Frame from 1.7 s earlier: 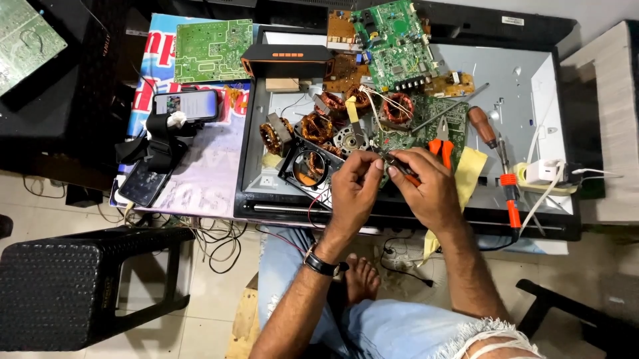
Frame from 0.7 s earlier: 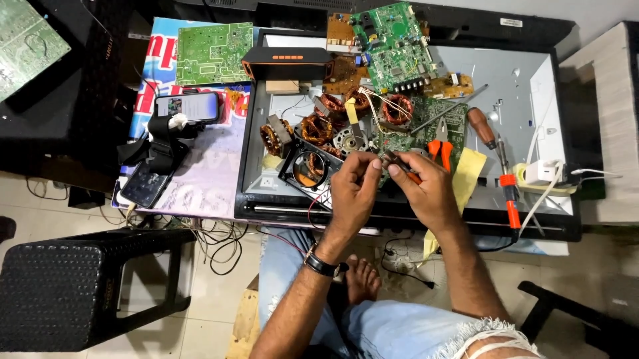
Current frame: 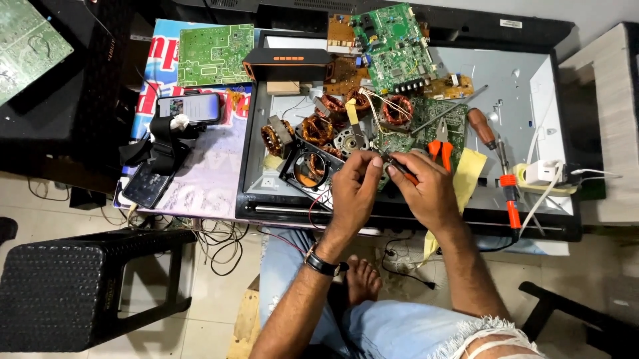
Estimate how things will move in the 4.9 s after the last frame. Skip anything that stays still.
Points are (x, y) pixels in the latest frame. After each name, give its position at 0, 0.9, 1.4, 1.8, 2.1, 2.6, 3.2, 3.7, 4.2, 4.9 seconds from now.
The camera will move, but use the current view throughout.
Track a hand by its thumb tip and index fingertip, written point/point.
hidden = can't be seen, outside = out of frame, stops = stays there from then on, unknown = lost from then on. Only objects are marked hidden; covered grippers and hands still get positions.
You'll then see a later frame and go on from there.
small orange-handled wire cutter: (402, 172) (390, 157) (403, 158) (407, 163) (406, 167) stops
thin black wire: (382, 161) (371, 152) (377, 154) (377, 153) (379, 154) stops

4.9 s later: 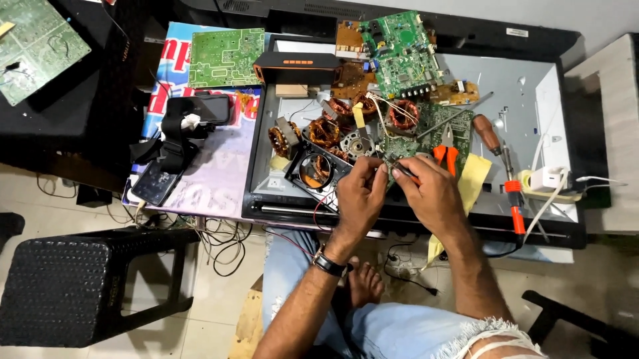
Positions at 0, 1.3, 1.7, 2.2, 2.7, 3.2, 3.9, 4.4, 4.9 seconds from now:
thin black wire: (386, 164) (386, 163) (386, 163) (386, 163) (385, 164) (387, 164) (386, 165) (383, 169) (382, 197)
left hand: (382, 166)/(386, 168) (381, 165)/(387, 168) (381, 166)/(387, 168) (381, 165)/(387, 168) (382, 167)/(387, 168) (384, 168)/(387, 167) (382, 166)/(387, 166) (383, 171)/(383, 165) (392, 182)/(383, 167)

